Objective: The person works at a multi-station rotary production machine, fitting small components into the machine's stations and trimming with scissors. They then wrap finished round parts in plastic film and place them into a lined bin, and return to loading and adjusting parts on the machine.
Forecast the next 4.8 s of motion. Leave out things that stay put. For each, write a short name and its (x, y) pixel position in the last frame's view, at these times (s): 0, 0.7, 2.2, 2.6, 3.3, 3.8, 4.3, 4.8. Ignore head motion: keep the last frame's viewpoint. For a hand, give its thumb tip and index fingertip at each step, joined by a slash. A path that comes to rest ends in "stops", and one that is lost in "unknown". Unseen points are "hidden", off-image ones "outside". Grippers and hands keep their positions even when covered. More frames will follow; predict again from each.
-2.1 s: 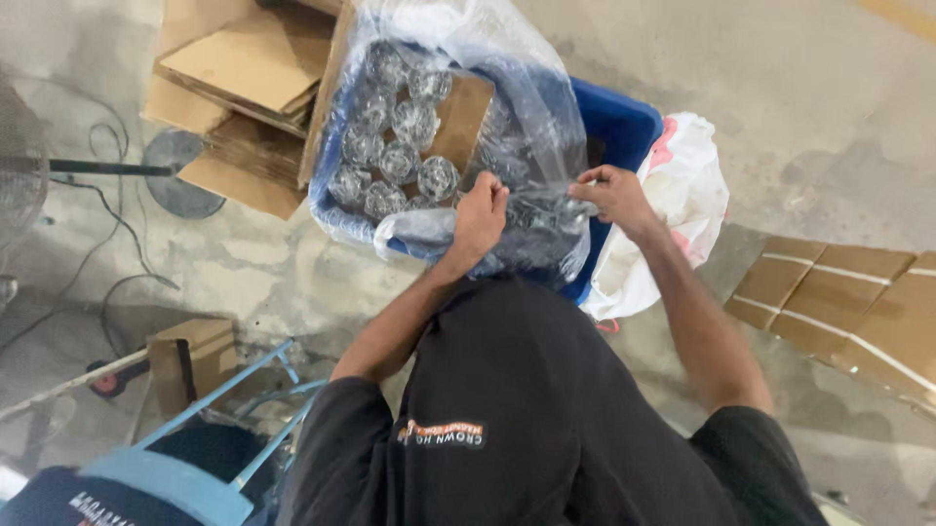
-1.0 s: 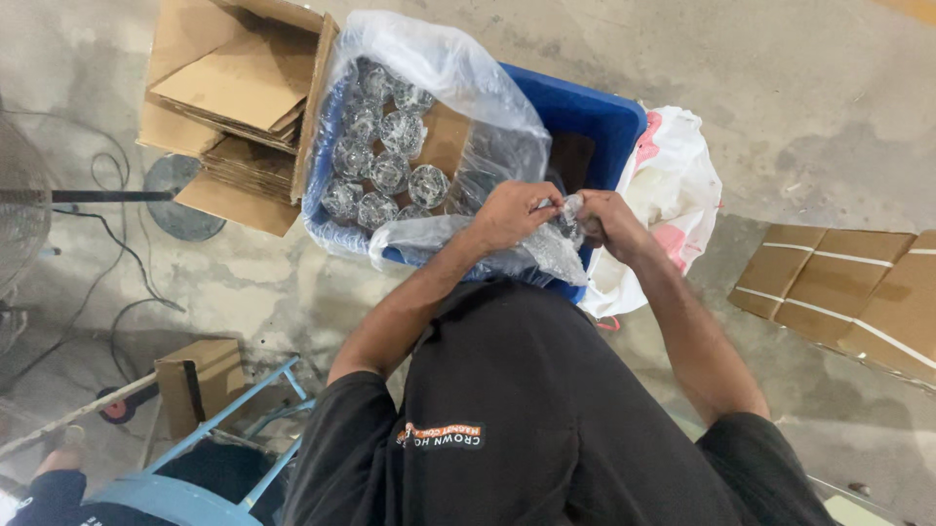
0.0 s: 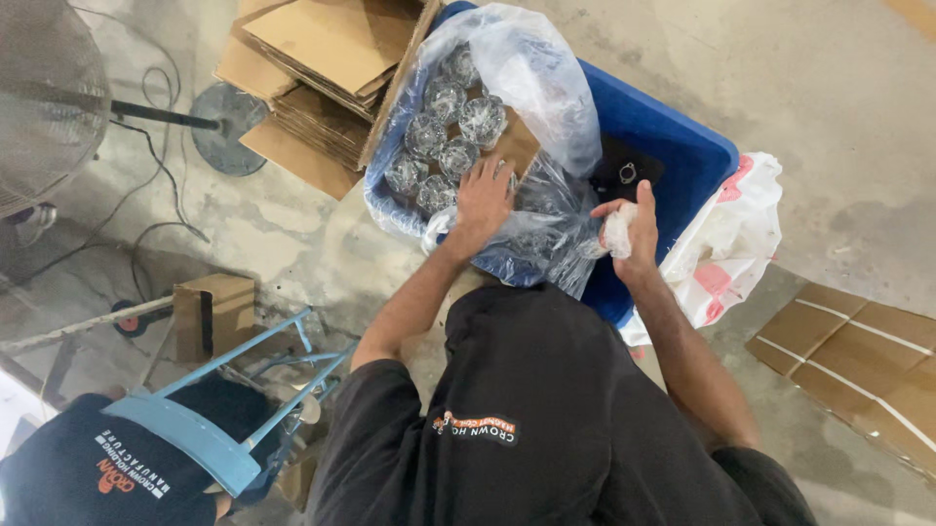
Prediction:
large clear plastic liner bag: (538, 131) (538, 131) (548, 146) (546, 147) (535, 136) (555, 124) (562, 126) (567, 137)
crumpled plastic film wrappers: (617, 231) (575, 238) (609, 261) (620, 260) (548, 229) (627, 103) (639, 86) (649, 135)
black round stator core: (494, 175) (552, 201) (601, 202) hidden hidden hidden hidden hidden
left hand: (512, 191)/(515, 165) (551, 191)/(565, 193) (555, 271)/(567, 236) (504, 264)/(508, 259) (503, 238)/(500, 222) (506, 241)/(530, 209) (510, 259)/(504, 245) (474, 261)/(468, 250)
right hand: (634, 192)/(602, 216) (566, 212)/(568, 204) (610, 240)/(613, 240) (601, 224)/(628, 190) (536, 175)/(534, 190) (611, 53)/(623, 39) (586, 93)/(625, 38) (627, 100)/(627, 76)

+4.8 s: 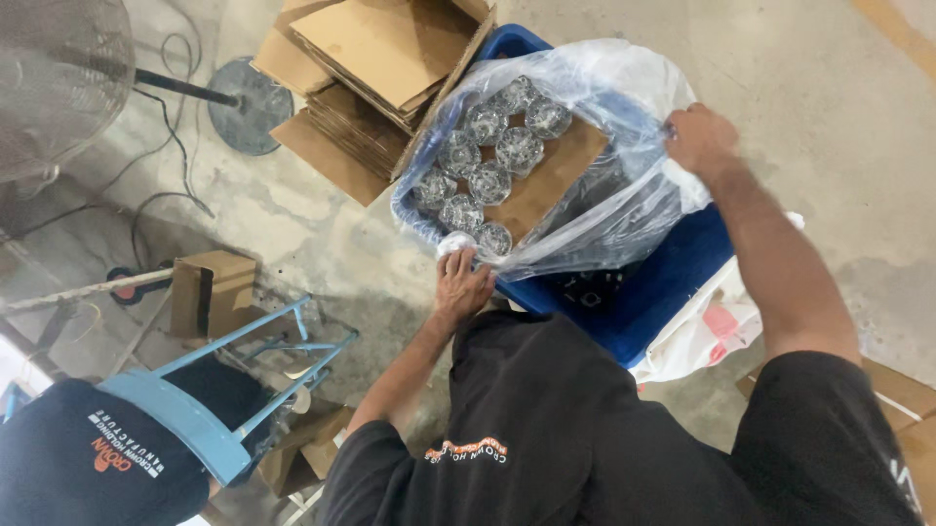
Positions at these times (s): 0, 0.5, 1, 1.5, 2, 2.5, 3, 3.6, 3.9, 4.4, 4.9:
large clear plastic liner bag: (600, 168) (569, 144) (618, 186) stops
crumpled plastic film wrappers: (683, 178) (742, 154) (822, 122) (696, 274) (648, 295) (614, 339) (619, 305) (599, 299) (618, 336) (655, 368) (617, 353)
black round stator core: (519, 149) (519, 149) (520, 147) (522, 149) (609, 251) hidden hidden hidden hidden hidden hidden
black round stator core: (490, 183) (490, 183) (490, 183) (490, 183) (490, 183) (490, 183) (490, 181) (580, 245) (607, 248) (641, 326) (607, 317)
left hand: (492, 280)/(488, 268) (464, 251)/(458, 242) (523, 149)/(522, 140) (527, 138)/(519, 127) (586, 252)/(588, 246) (596, 303)/(596, 295) (496, 206)/(513, 164) (571, 227)/(586, 229) (597, 211)/(614, 223) (647, 312)/(643, 312) (616, 319)/(612, 312)
right hand: (666, 141)/(668, 117) (654, 16)/(658, 17) (857, 69)/(900, 15) (705, 230)/(706, 220) (645, 248)/(633, 227) (615, 320)/(623, 317) (616, 285)/(624, 270) (588, 258)/(591, 251) (604, 310)/(610, 304) (659, 318)/(643, 312) (611, 326)/(614, 319)

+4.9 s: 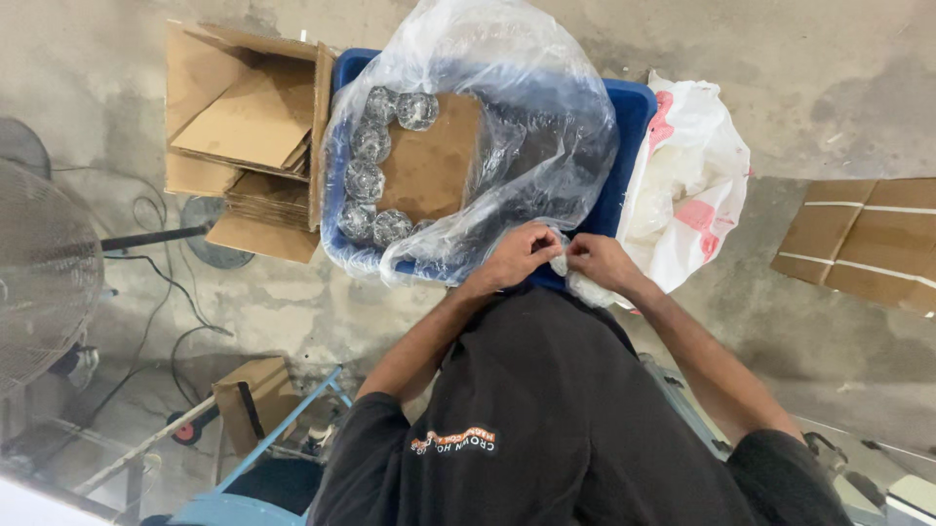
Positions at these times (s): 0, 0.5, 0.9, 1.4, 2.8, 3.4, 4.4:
crumpled plastic film wrappers: (588, 283) (589, 231) (672, 229) hidden hidden hidden hidden
left hand: (558, 251)/(554, 247) (580, 237)/(590, 205) (556, 235)/(555, 209) (566, 218)/(547, 204) (533, 232)/(531, 219) (534, 222)/(531, 208) (492, 185)/(506, 182)
right hand: (569, 262)/(571, 254) (595, 225)/(593, 218) (660, 231)/(680, 223) (579, 239)/(581, 229) (538, 214)/(547, 202) (550, 257)/(556, 251) (535, 253)/(535, 232)

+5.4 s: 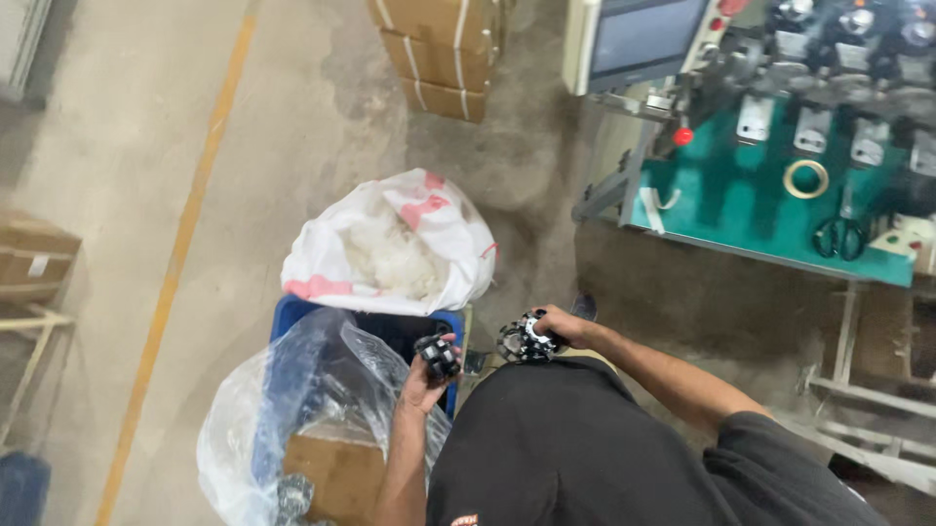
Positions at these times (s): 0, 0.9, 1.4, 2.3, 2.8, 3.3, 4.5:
black round stator core: (436, 355) (762, 200) (806, 176) outside outside outside outside
black round stator core: hidden hidden hidden (815, 219) (815, 219) (837, 221) outside
black round stator core: (529, 336) (779, 226) (778, 221) (732, 206) stops
left hand: (421, 352)/(449, 338) (729, 212)/(722, 203) (760, 194)/(757, 178) outside outside (815, 247)/(799, 210) (784, 216)/(792, 190)
right hand: (535, 332)/(524, 327) (782, 209)/(781, 209) (783, 215)/(800, 206) outside/(933, 241) outside/(935, 239) (828, 257)/(815, 257) (863, 248)/(847, 248)

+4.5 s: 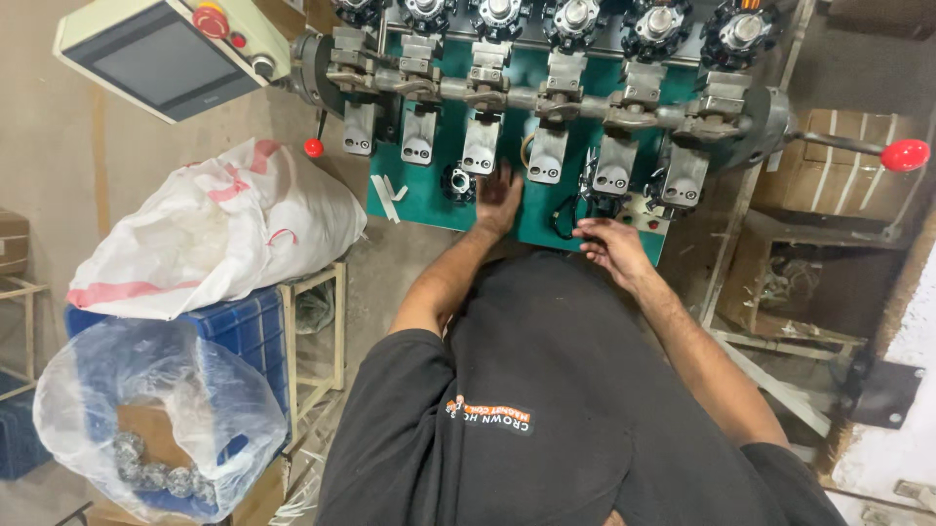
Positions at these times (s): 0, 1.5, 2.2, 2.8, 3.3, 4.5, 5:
black round stator core: (497, 178) (544, 176) stops
black round stator core: hidden hidden (472, 218) (482, 165) stops
black round stator core: (461, 181) (461, 181) (461, 181) (453, 176) (447, 171) (426, 152) (410, 155)
left hand: (520, 190)/(524, 160) (555, 178)/(565, 169) (474, 179)/(490, 213) (481, 130)/(524, 148) (477, 197)/(482, 155) (433, 126)/(475, 138) (404, 175)/(418, 178)
right hand: (589, 225)/(582, 223) (546, 213)/(539, 204) (496, 227)/(496, 225) (497, 192)/(489, 190) (522, 231)/(518, 231) (451, 179)/(451, 176) (442, 159)/(438, 158)

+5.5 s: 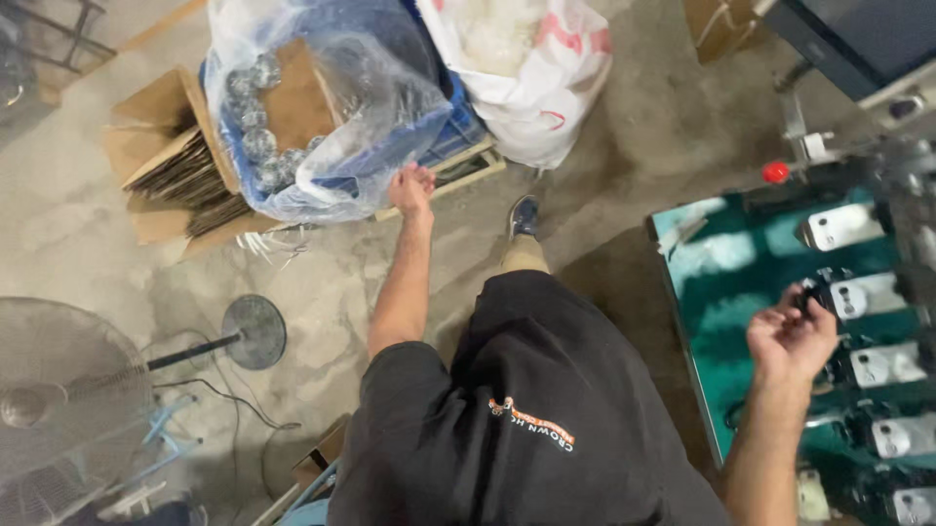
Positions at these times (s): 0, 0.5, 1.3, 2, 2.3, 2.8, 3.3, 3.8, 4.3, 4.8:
black round stator core: hidden hidden hidden (502, 43) (614, 163) (722, 263) (792, 240) (789, 239) (792, 222) (792, 222)
short lever with red knob: (775, 172) (775, 172) (775, 172) (775, 172) (775, 172) (775, 172) (775, 172) (775, 172) (782, 179) (802, 160)
left hand: (405, 150)/(413, 150) (436, 53)/(444, 58) (440, 53)/(424, 44) (497, 48)/(519, 45) (613, 158)/(619, 170) (727, 216)/(702, 244) (806, 220)/(808, 265) (795, 216)/(797, 259) (793, 123)/(789, 140) (801, 128)/(772, 141)
right hand: (818, 300)/(811, 299) (605, 215)/(595, 215) (582, 294)/(577, 298) (533, 141)/(550, 113) (605, 197)/(628, 172) (704, 272)/(696, 271) (745, 251)/(740, 245) (752, 276)/(739, 260) outside outside

